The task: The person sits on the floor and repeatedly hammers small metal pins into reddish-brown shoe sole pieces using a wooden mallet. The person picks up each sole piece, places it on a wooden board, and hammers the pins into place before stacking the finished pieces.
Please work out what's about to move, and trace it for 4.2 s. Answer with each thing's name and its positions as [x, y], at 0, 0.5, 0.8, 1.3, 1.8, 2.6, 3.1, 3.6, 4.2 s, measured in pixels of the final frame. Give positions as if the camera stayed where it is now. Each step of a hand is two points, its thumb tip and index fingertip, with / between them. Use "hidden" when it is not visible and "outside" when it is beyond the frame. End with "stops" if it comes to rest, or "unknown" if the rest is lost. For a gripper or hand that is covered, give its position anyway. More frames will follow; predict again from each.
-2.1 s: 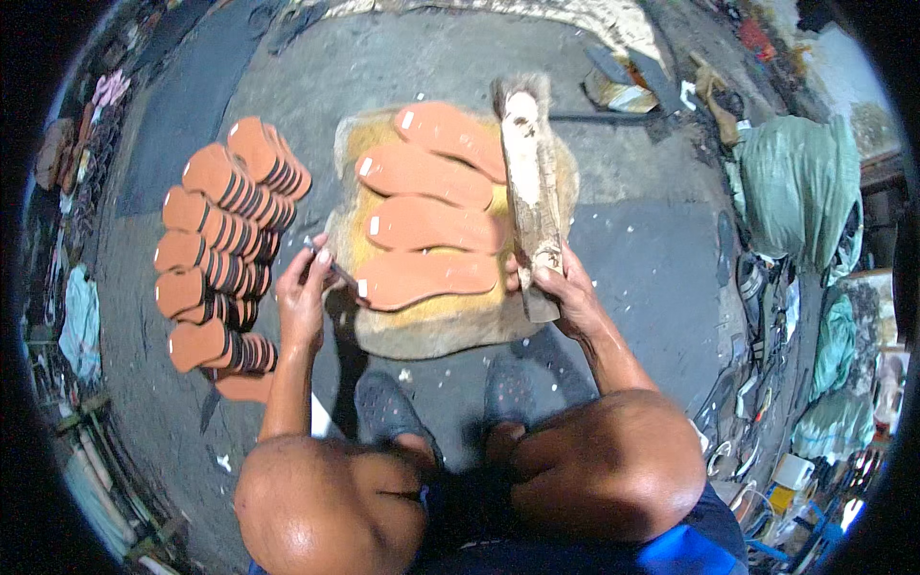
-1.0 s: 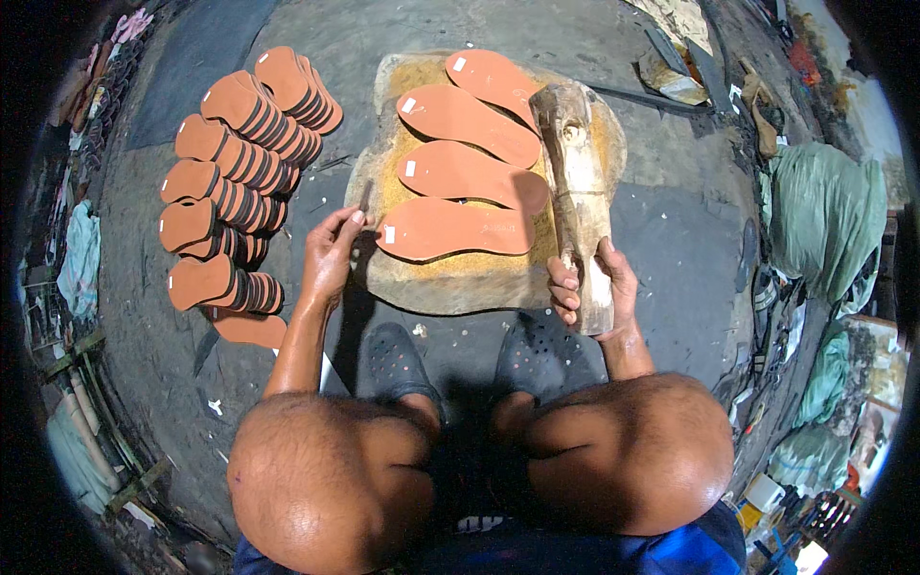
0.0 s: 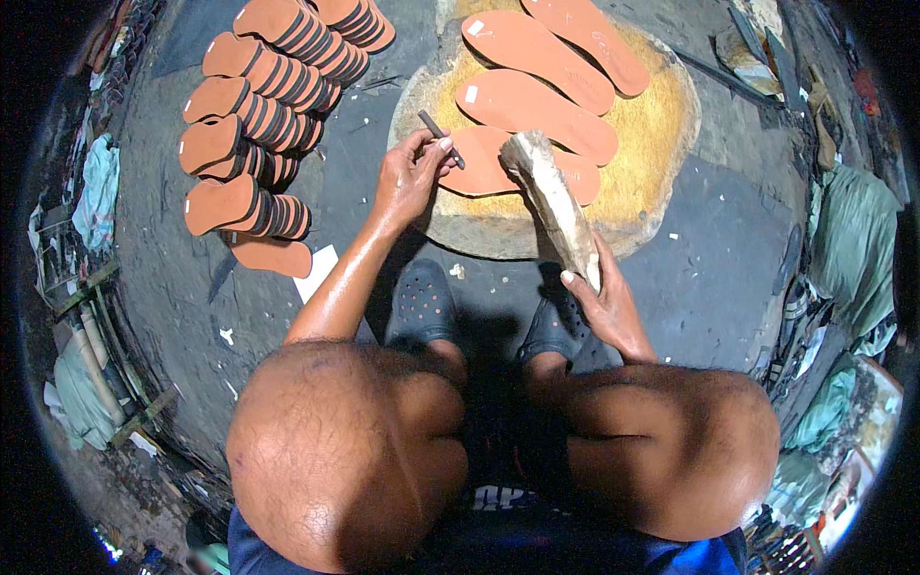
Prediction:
wooden mallet stick: [553, 208] [587, 188] [580, 201] [588, 197] [579, 110] [555, 180] [606, 125] [535, 102] [561, 157]
thin metal punch: [440, 139] [438, 137] [437, 135] [441, 140] [457, 155] [439, 96] [481, 85] [497, 98] [440, 63]
left hand: [449, 144]/[449, 140] [446, 140]/[450, 136] [452, 137]/[449, 141] [452, 142]/[447, 141] [468, 167]/[459, 151] [444, 86]/[449, 97] [492, 91]/[486, 96] [496, 111]/[492, 102] [436, 54]/[450, 63]
right hand: [568, 273]/[590, 231] [581, 272]/[588, 240] [583, 269]/[608, 233] [586, 271]/[608, 229] [607, 216]/[643, 133] [571, 251]/[590, 201] [616, 209]/[645, 156] [559, 188]/[586, 127] [577, 230]/[600, 177]

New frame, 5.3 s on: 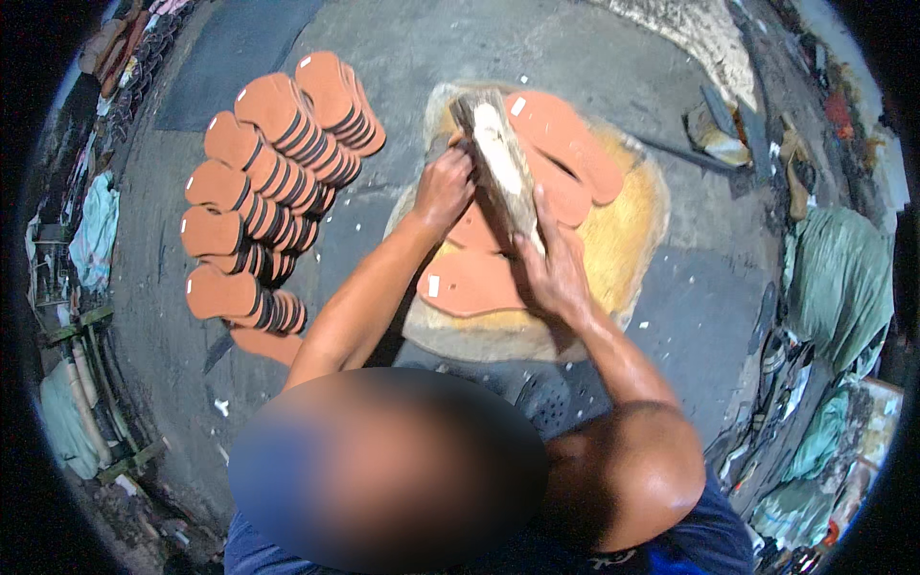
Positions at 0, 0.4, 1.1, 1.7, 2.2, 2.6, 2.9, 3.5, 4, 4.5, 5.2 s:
wooden mallet stick: [497, 170] [559, 233] [592, 226] [632, 171] [626, 186] [620, 228] [708, 219] [754, 221] [654, 198] [645, 209] [783, 270]
thin metal punch: [466, 151] [457, 139] [523, 101] [517, 108] [535, 119] [512, 65] [583, 131] [601, 151] [596, 127] [572, 127] [589, 149]
left hand: [477, 170]/[471, 166] [467, 144]/[467, 142] [532, 107]/[527, 109] [520, 116]/[519, 106] [537, 125]/[531, 120] [527, 68]/[530, 75] [590, 143]/[584, 141] [604, 164]/[599, 160] [601, 137]/[596, 128] [580, 137]/[573, 138] [592, 158]/[589, 148]
right hand: [523, 240]/[542, 185] [575, 301]/[593, 251] [594, 294]/[624, 249] [638, 251]/[669, 201] [603, 260]/[640, 220] [614, 285]/[646, 250] [665, 286]/[684, 256] [720, 288]/[747, 248] [625, 265]/[664, 233] [630, 268]/[666, 236] [723, 289]/[731, 241]

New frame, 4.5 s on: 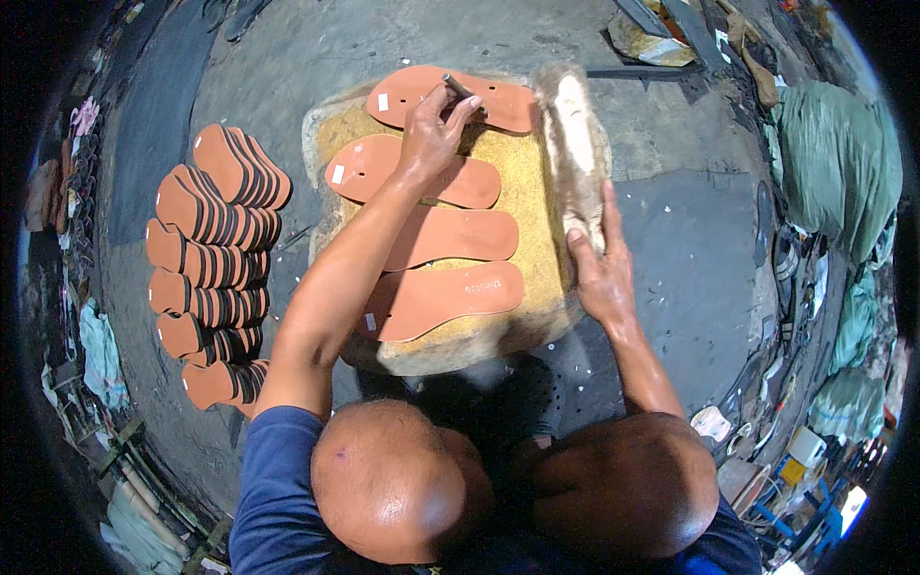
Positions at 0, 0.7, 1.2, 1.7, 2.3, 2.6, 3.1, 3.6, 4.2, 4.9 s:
wooden mallet stick: [572, 155] [764, 199] [542, 157] [549, 156] [762, 252] [475, 163] [516, 227] [532, 204] [675, 236] [508, 215]
thin metal punch: [463, 93] [489, 110] [460, 87] [425, 138] [450, 142] [443, 159] [420, 138] [414, 162] [450, 172] [347, 138]
left hand: [474, 101]/[469, 104] [494, 119]/[489, 108] [470, 93]/[471, 95] [436, 145]/[437, 147] [455, 160]/[449, 143] [457, 159]/[448, 147] [423, 140]/[429, 140] [420, 167]/[422, 167] [448, 189]/[445, 174] [369, 133]/[385, 137]
right hand: [574, 230]/[610, 178] [679, 250]/[681, 172] [557, 232]/[581, 178] [556, 230]/[586, 175] [693, 286]/[682, 173] [515, 238]/[530, 187] [539, 299]/[558, 243] [553, 283]/[579, 220] [543, 280]/[548, 210] [535, 282]/[554, 225]

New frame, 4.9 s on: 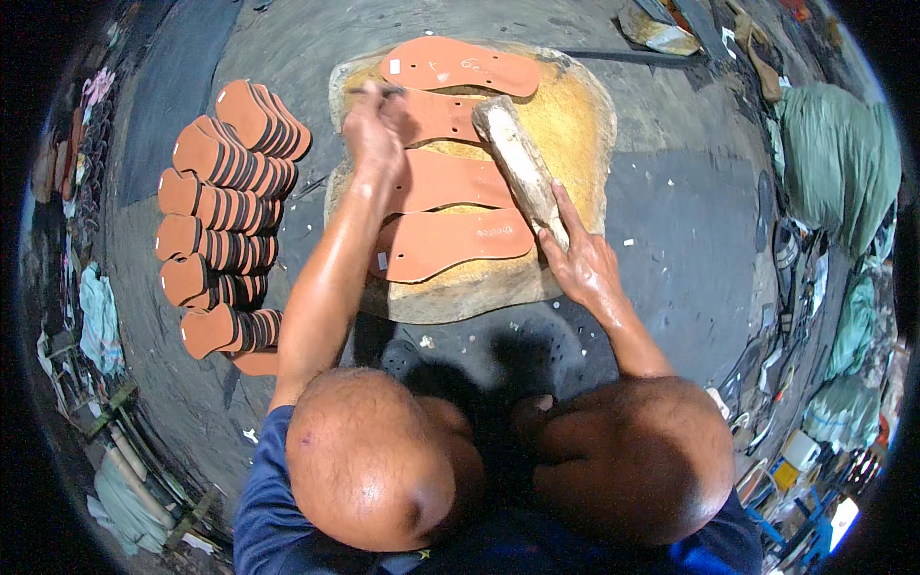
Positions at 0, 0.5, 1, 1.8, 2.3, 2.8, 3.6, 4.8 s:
wooden mallet stick: [520, 170] [578, 140] [666, 213] [541, 198] [730, 201] [529, 220] [543, 181] [522, 238]
thin metal punch: [374, 91] [466, 147] [495, 152] [454, 173] [479, 185] [459, 170] [468, 194] [457, 227]
left hand: [395, 87]/[409, 93] [475, 155]/[471, 156] [491, 171]/[486, 155] [463, 171]/[466, 177] [482, 196]/[478, 187] [455, 165]/[455, 171] [477, 206]/[467, 207] [459, 219]/[460, 223]
right hand: [544, 234]/[563, 182] [591, 221]/[615, 166] [581, 228]/[589, 176] [562, 265]/[584, 215] [641, 277]/[657, 199] [554, 281]/[569, 229] [575, 266]/[599, 199] [553, 296]/[571, 246]

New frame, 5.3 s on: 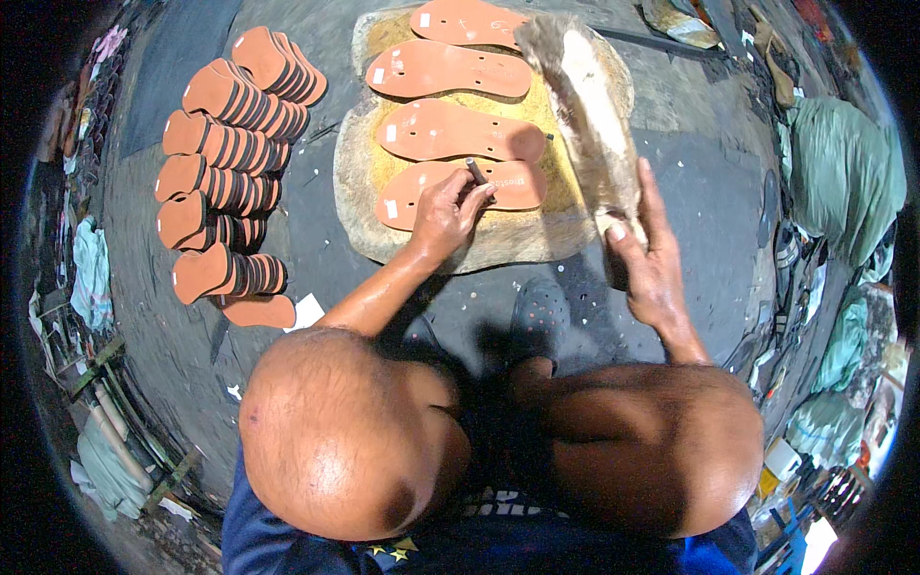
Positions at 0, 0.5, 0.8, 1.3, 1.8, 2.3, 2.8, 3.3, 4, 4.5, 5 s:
wooden mallet stick: [586, 126] [632, 82] [796, 276] [753, 239] [535, 222] [642, 209] [584, 238] stops
thin metal punch: [479, 177] [479, 181] [493, 191] [504, 190] [485, 186] [365, 234] [334, 231] [325, 222] [337, 230] [335, 240] [328, 245]
reddish-brown sole: [463, 191] [463, 191] [463, 191] [463, 191] [463, 191] [463, 191] [436, 123] [454, 15] [716, 246] stops
reddish-brown sole: [461, 134] [461, 134] [461, 134] [461, 134] [461, 134] [461, 134] [436, 142] [459, 26] [713, 231] stops
reddish-brown sole: [448, 70] [448, 70] [448, 70] [448, 70] [448, 70] [448, 70] [448, 70] [460, 33] [707, 213] stops
reddish-brown sole: [477, 23] [477, 23] [477, 23] [477, 23] [477, 23] [477, 23] [477, 23] [459, 37] [693, 195] stops
reddish-brown sole: [262, 57] [262, 57] [262, 57] [262, 57] [262, 57] [262, 57] [262, 57] [262, 57] [262, 57] [256, 61] [261, 27]
left hand: [488, 189]/[476, 191] [493, 193]/[481, 184] [496, 201]/[493, 184] [500, 205]/[498, 190] [482, 189]/[479, 185] [367, 218]/[376, 230] [332, 225]/[344, 233] [325, 216]/[337, 221] [340, 228]/[345, 235] [344, 237]/[347, 243] [332, 238]/[338, 246]
right hand: [612, 225]/[636, 161] [683, 195]/[702, 60] [627, 348]/[711, 251] [571, 355]/[620, 301] [540, 291]/[570, 245] [593, 227]/[622, 205] [468, 167]/[443, 113] [500, 75]/[478, 12] [694, 151]/[741, 137] [253, 62]/[283, 72] [263, 42]/[279, 57]

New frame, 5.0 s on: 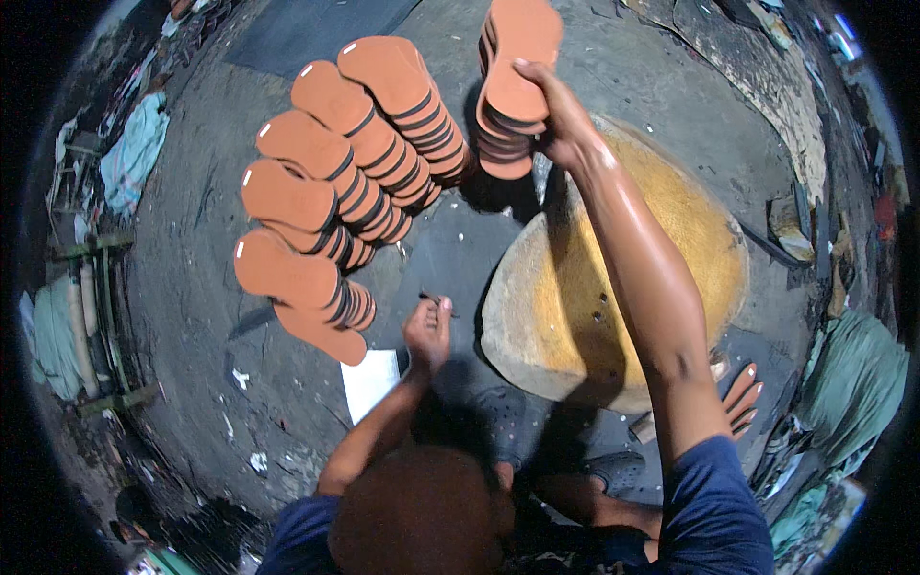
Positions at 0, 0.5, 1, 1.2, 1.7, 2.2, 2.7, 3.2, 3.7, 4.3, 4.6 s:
wooden mallet stick: [647, 424] [647, 424] [647, 424] [647, 424] [647, 424] [647, 424] [647, 424] [647, 424] [647, 424] [713, 418] [708, 430]
thin metal punch: [434, 302] [384, 349] [421, 351] [488, 342] [542, 336] [572, 364] [620, 342] [609, 360] [600, 364] [554, 298] [564, 305]
stack of reddish-brown soles: [510, 108] [434, 325] [457, 331] stops
reddish-brown sole: hidden hidden [465, 289] [613, 318] [636, 310] [612, 321] [610, 320] [617, 340] stops
reddish-brown sole: hidden hidden [464, 283] [618, 307] [643, 296] [613, 315] [628, 266] [628, 285] stops
reddish-brown sole: hidden hidden [466, 283] [631, 304] [662, 288] [624, 317] [638, 266] [655, 241] stops
reddish-brown sole: [520, 55] [432, 298] [466, 280] [642, 297] [676, 279] [630, 314] [643, 263] [661, 235] [689, 202] [692, 213] [692, 213]
left hand: [444, 299]/[443, 307] [369, 340]/[385, 332] [421, 349]/[442, 358] [493, 344]/[505, 347] [550, 339]/[553, 343] [581, 373]/[574, 376] [629, 341]/[626, 352] [617, 363]/[613, 372] [606, 362]/[602, 368] [571, 311]/[564, 298] [576, 314]/[572, 312]
right hand: [508, 71]/[494, 88] [430, 323]/[444, 309] [479, 315]/[514, 274] [613, 336]/[641, 277] [636, 332]/[680, 284] [624, 348]/[633, 284] [647, 290]/[654, 241] [660, 260]/[673, 220] [699, 237]/[718, 213] [686, 414]/[679, 405] [672, 444]/[668, 414]

